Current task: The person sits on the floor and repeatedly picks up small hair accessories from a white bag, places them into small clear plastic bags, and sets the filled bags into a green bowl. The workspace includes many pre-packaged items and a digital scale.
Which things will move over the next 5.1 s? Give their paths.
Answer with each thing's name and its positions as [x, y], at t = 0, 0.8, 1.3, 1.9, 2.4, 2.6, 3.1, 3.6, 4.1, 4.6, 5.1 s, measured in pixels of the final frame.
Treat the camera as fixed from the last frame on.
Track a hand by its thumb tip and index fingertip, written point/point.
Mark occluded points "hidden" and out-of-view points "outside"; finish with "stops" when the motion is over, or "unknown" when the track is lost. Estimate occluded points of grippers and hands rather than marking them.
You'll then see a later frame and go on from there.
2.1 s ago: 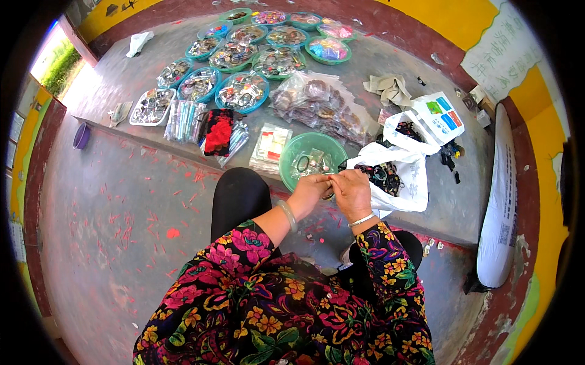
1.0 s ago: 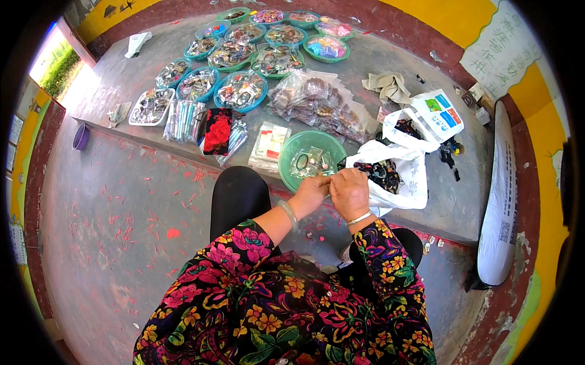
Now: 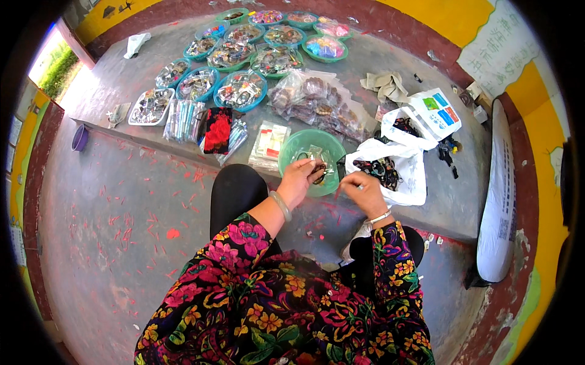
clear packet of dark hair ties with yellow bead: [317, 172] [319, 176] [320, 178] [322, 179] [330, 185] [327, 190] [333, 186] [338, 195] [340, 199] [339, 198] [339, 194]
left hand: [313, 163]/[320, 163] [316, 164]/[323, 163] [318, 165]/[324, 164] [319, 166]/[325, 166] [325, 171]/[332, 172] [324, 174]/[331, 176] [329, 176]/[335, 177] [336, 185]/[340, 185] [336, 186]/[341, 187] [334, 182]/[340, 183] [333, 181]/[335, 184]
right hand: [346, 186]/[345, 187] [329, 228]/[325, 212] [336, 218]/[331, 213] [342, 210]/[334, 199] [430, 273]/[433, 270] [433, 253]/[432, 249] [352, 184]/[353, 178] [346, 187]/[346, 187] [349, 190]/[346, 183] [351, 192]/[345, 187] [352, 190]/[348, 181]

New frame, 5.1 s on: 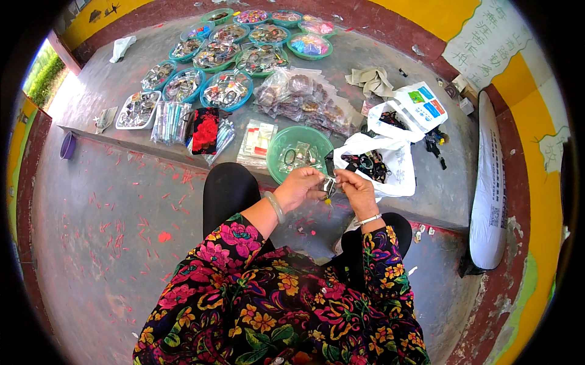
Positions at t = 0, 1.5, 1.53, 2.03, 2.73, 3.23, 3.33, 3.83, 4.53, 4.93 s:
clear packet of dark hair ties with yellow bead: [328, 187] [327, 194] [327, 194] [327, 192] [330, 188] [297, 170] [298, 166] [307, 165] stops
left hand: [321, 175]/[323, 178] [329, 184]/[329, 186] [329, 184]/[328, 186] [325, 177]/[326, 182] [323, 177]/[326, 180] [294, 166]/[295, 167] [295, 162]/[296, 162] [250, 152]/[249, 151] [259, 148]/[255, 145] [259, 146]/[254, 144]
right hand: [341, 184]/[336, 175] [337, 185]/[338, 186] [337, 185]/[338, 185] [337, 183]/[337, 185] [341, 179]/[338, 183] [355, 176]/[348, 177] [355, 177]/[348, 177] [349, 183]/[343, 184] [342, 186]/[336, 188] [341, 189]/[335, 191]

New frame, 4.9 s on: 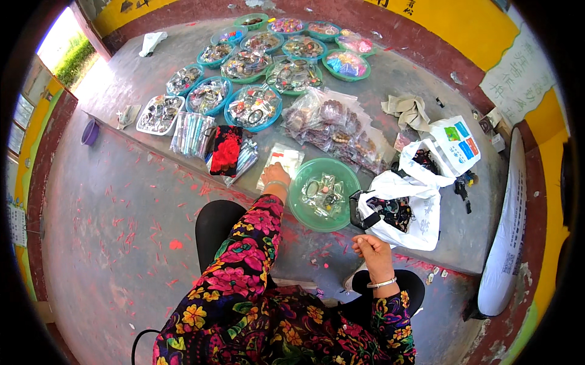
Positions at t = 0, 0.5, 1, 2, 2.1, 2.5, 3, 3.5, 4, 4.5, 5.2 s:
small stack of clear bags with red strips: [285, 162] [306, 147] [358, 254] [340, 253] [339, 255] [343, 258] [343, 253] [289, 169] [288, 165] [284, 175] [284, 175]
single clear bag with red strip: hidden hidden hidden hidden hidden hidden [376, 225] [371, 231] [354, 243] [367, 232] [348, 242]
left hand: [283, 172]/[278, 169] [305, 156]/[298, 149] [344, 250]/[345, 243] [344, 234]/[347, 230] [345, 235]/[349, 232] [350, 257]/[358, 240] [343, 253]/[350, 242] [291, 170]/[290, 162] [277, 165]/[276, 158] [349, 214]/[361, 201] [346, 237]/[350, 239]
right hand: [361, 240]/[354, 240] [364, 234]/[358, 234] [366, 232]/[366, 234] [355, 235]/[358, 233] [353, 237]/[356, 234] [362, 231]/[363, 230] [388, 226]/[386, 226] [385, 228]/[384, 228] [377, 230]/[375, 231] [385, 228]/[382, 229] [354, 237]/[352, 233]

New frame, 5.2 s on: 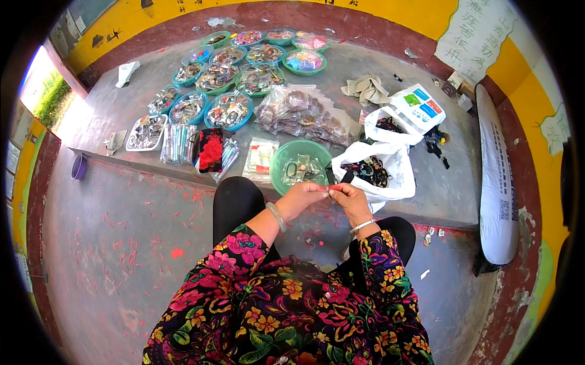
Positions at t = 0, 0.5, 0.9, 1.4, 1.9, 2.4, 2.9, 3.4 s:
left hand: [324, 193]/[328, 195] [326, 196]/[329, 199] [327, 196]/[330, 200] [321, 186]/[323, 190] [324, 189]/[326, 191] [323, 187]/[328, 189] [323, 203]/[327, 203] [324, 205]/[326, 204]
right hand: [331, 192]/[329, 190] [331, 193]/[332, 193] [332, 191]/[334, 196] [329, 197]/[329, 197] [330, 198]/[333, 200] [330, 201]/[336, 199] [333, 210]/[337, 207] [339, 207]/[341, 206]

